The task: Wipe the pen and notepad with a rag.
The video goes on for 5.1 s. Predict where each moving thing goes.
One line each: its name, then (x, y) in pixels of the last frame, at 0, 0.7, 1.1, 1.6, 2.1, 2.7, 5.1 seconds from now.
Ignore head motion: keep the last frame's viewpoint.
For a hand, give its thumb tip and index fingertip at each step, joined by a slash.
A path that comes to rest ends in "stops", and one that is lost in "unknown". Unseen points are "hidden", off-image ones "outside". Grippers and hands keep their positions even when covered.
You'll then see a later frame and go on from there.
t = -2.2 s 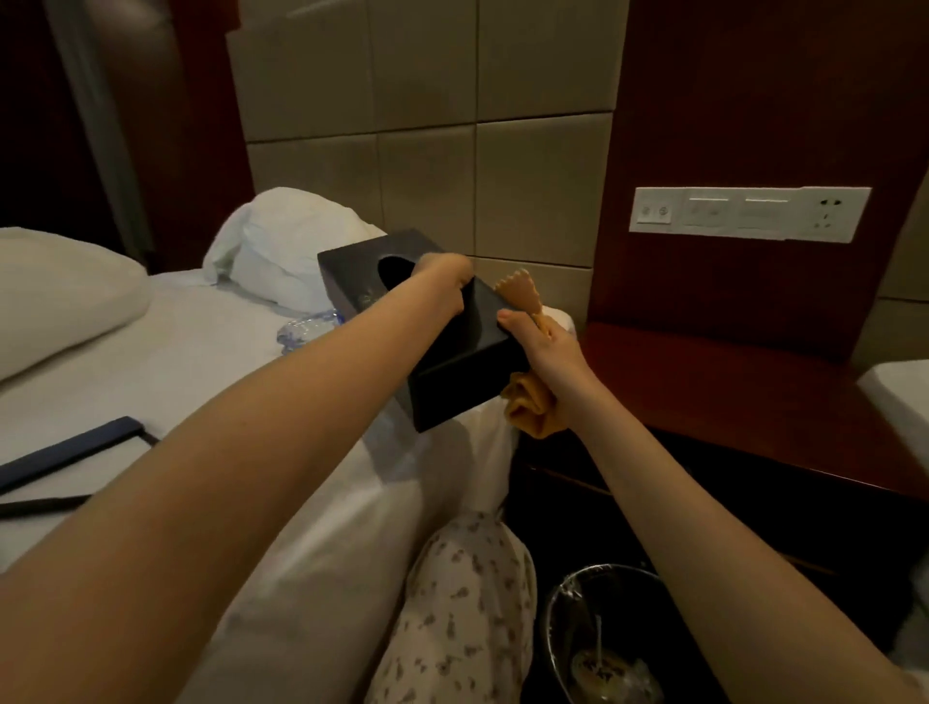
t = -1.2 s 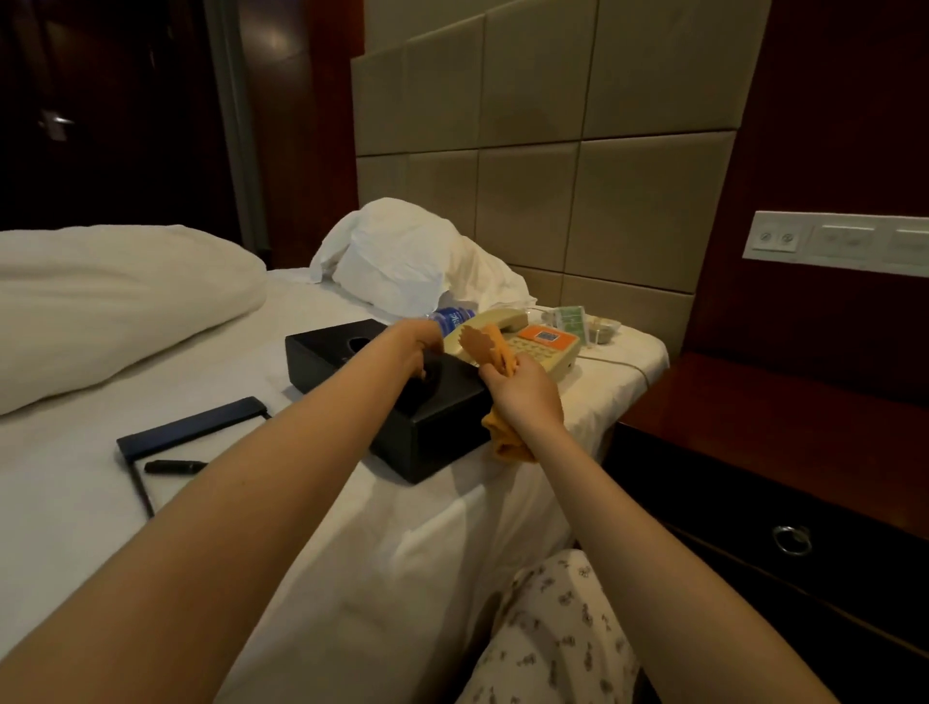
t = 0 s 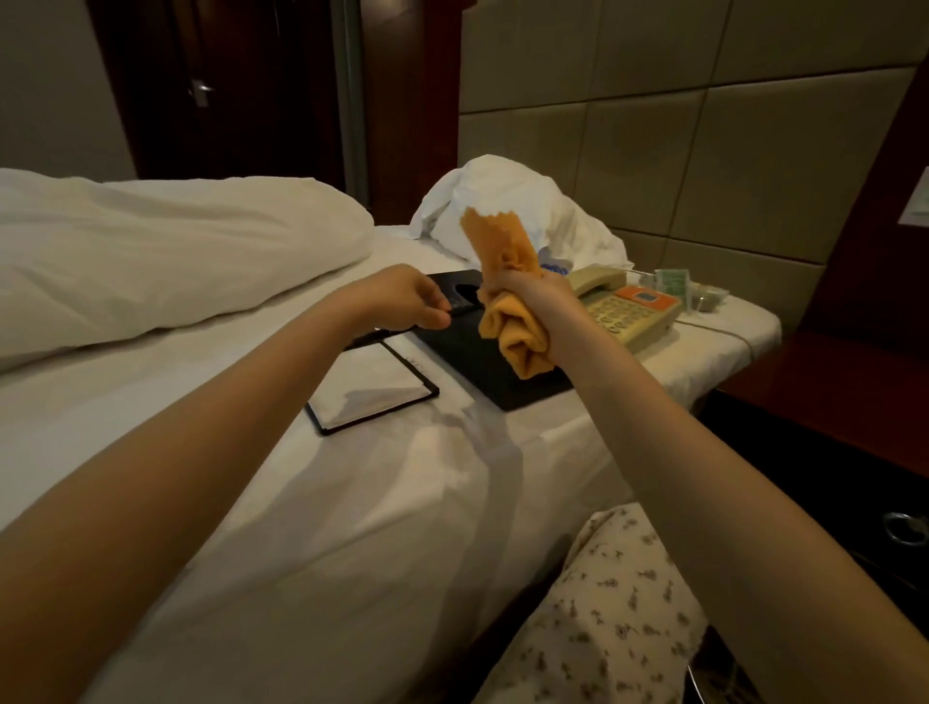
orange rag: (511, 298) (829, 402) (893, 524) (917, 550) (862, 573) (893, 576) hidden
black pen: (462, 309) (796, 376) (880, 503) hidden hidden (865, 542) (841, 518)
left hand: (450, 317)/(450, 312) (781, 387)/(791, 399) (873, 512)/(874, 512) (890, 545)/(891, 543) (868, 553)/(870, 553) (875, 541)/(882, 543) (825, 491)/(860, 501)
right hand: (486, 281)/(488, 285) (853, 374)/(812, 371) (897, 475)/(885, 478) (928, 516)/(908, 512) (871, 526)/(845, 524) (909, 533)/(870, 532) unknown

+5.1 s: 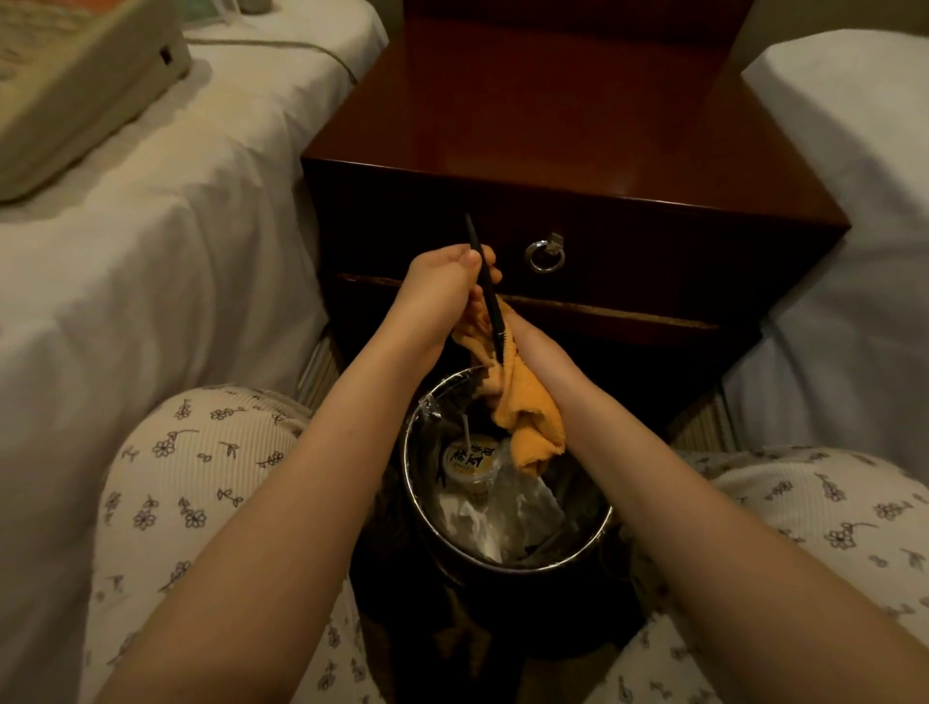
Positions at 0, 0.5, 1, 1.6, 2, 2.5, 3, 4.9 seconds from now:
orange rag: hidden (516, 361) (512, 385) (526, 327) (357, 225) hidden hidden (544, 285)
black pen: (488, 290) (496, 302) (497, 323) (400, 253) (127, 85) hidden hidden outside
notepad in black holder: hidden hidden hidden hidden outside outside outside (424, 279)
left hand: (468, 255)/(500, 252) (487, 276)/(515, 283) (493, 322)/(522, 325) (400, 260)/(413, 255) outside unknown

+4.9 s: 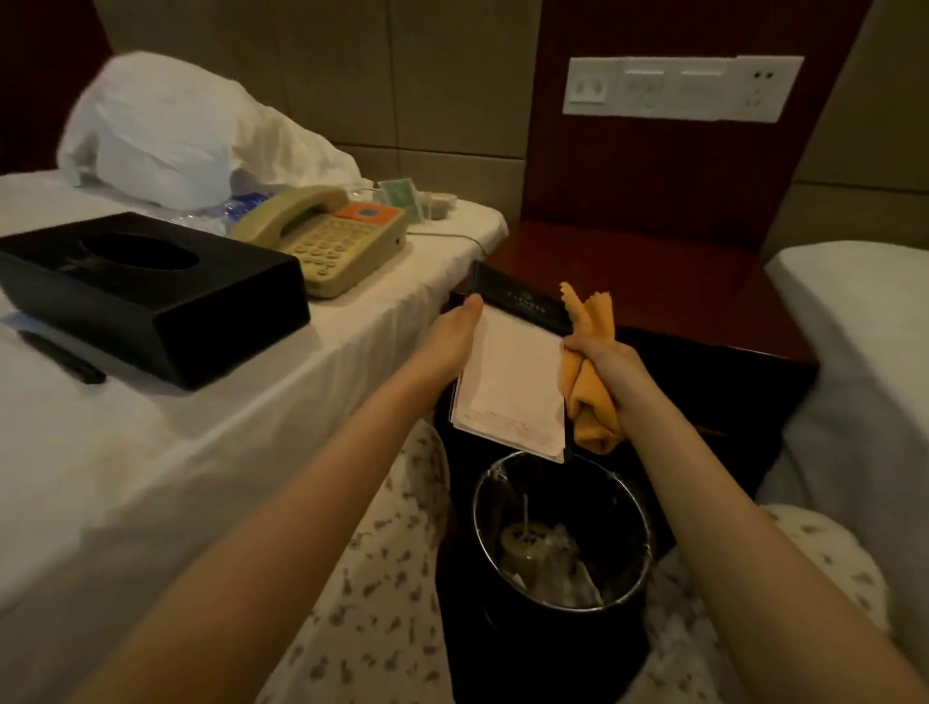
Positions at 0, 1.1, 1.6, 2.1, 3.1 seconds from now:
orange rag: (588, 375) (561, 421) (526, 426) (609, 517) (578, 403)
notepad in black holder: (512, 370) (540, 477) (515, 472) (537, 467) (544, 483)
left hand: (477, 290)/(479, 310) (505, 407)/(515, 426) (484, 403)/(491, 416) (484, 416)/(492, 430) (545, 406)/(570, 430)
right hand: (563, 332)/(569, 340) (557, 420)/(562, 407) (518, 424)/(526, 412) (558, 433)/(567, 457) (583, 400)/(592, 406)

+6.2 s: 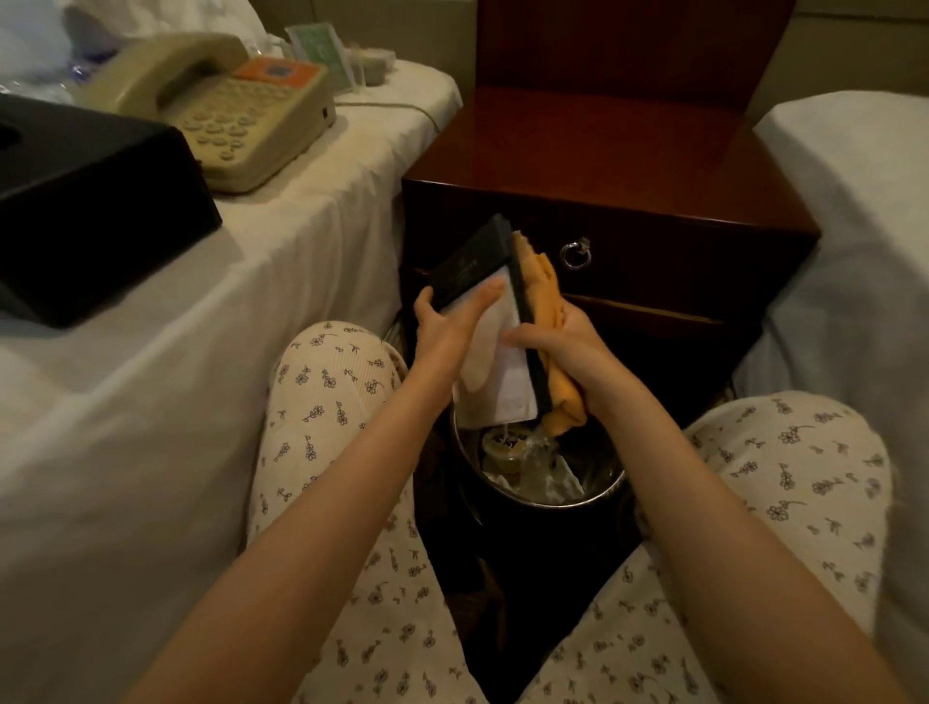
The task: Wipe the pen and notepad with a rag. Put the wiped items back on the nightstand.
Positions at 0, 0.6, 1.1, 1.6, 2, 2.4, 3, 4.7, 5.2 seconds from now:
orange rag: (549, 331) (544, 238) (373, 121) outside outside outside (253, 105) (537, 286) (544, 323)
notepad in black holder: (491, 327) (446, 209) (142, 55) outside outside outside outside hidden hidden
left hand: (494, 272)/(435, 284) (362, 201)/(391, 201) outside/(52, 34) outside outside outside (235, 81)/(171, 43) (501, 225)/(501, 228) (517, 231)/(521, 262)
right hand: (497, 332)/(504, 293) (483, 202)/(479, 197) (287, 75)/(313, 73) outside outside outside outside/(172, 16) (577, 219)/(567, 221) (594, 223)/(586, 234)

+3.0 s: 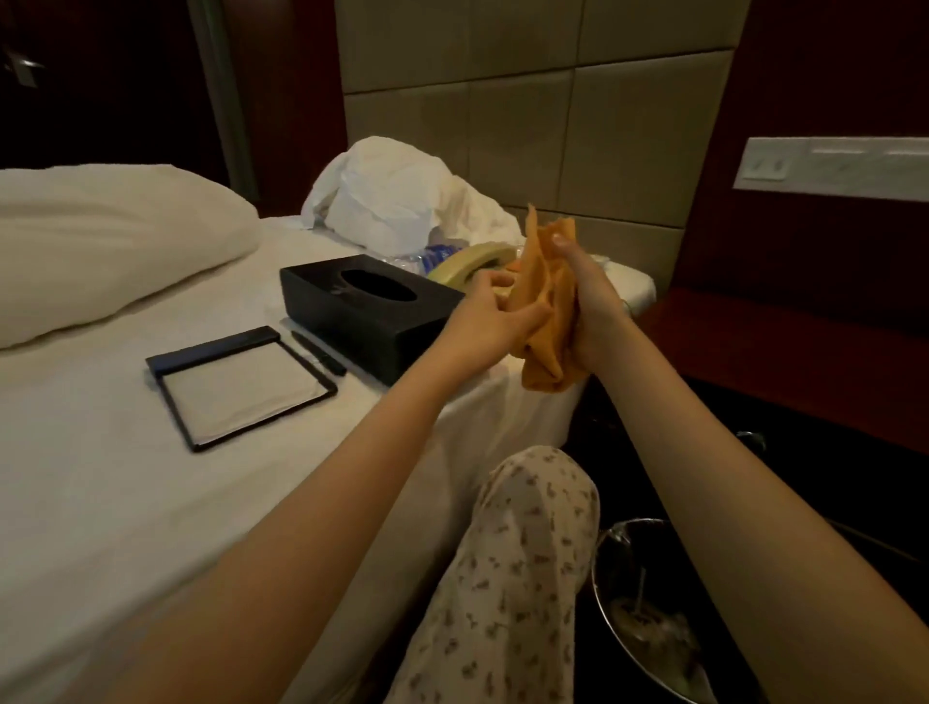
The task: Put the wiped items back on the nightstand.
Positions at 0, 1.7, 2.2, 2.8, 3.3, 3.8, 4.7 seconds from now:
orange rag: (546, 305) (708, 460) (710, 494) (695, 457) (684, 429) (690, 464) (695, 456)
left hand: (548, 298)/(517, 273) (682, 402)/(681, 404) (696, 409)/(695, 435) unknown
right hand: (545, 242)/(521, 261) (757, 414)/(746, 414) (774, 421)/(764, 429) unknown

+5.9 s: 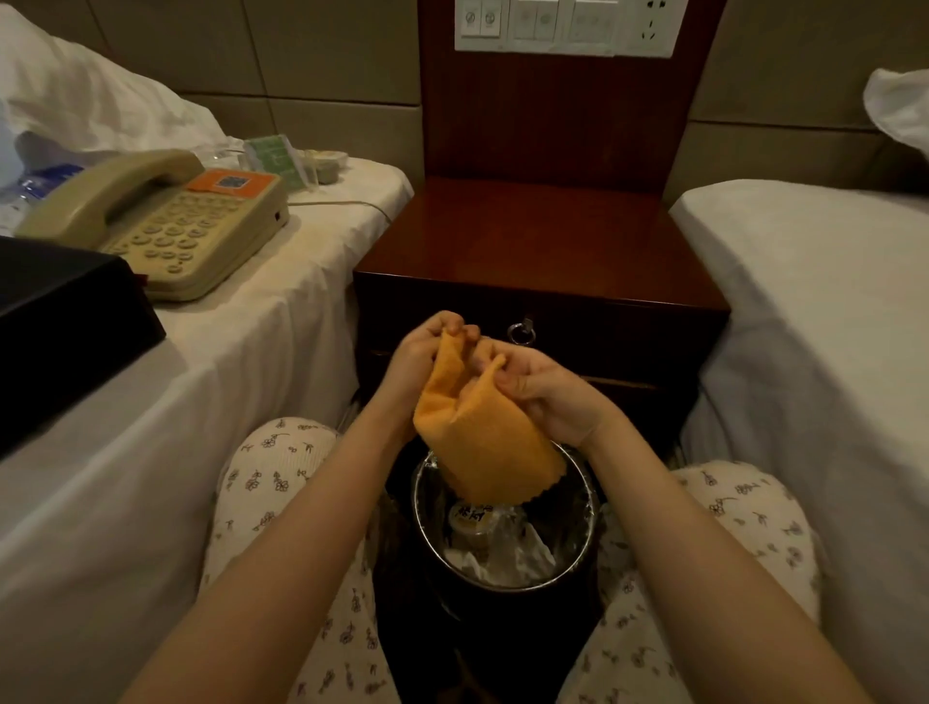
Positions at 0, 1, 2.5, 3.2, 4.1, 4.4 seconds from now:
orange rag: (482, 428) (491, 414) (590, 301) outside outside outside
left hand: (459, 351)/(468, 346) (399, 369)/(396, 372) (531, 269)/(514, 299) (881, 242)/(813, 245) (687, 177)/(660, 174) (490, 158)/(473, 160)
right hand: (484, 372)/(479, 367) (556, 332)/(550, 331) (606, 273)/(610, 242) outside (761, 167)/(745, 156) (549, 172)/(539, 165)

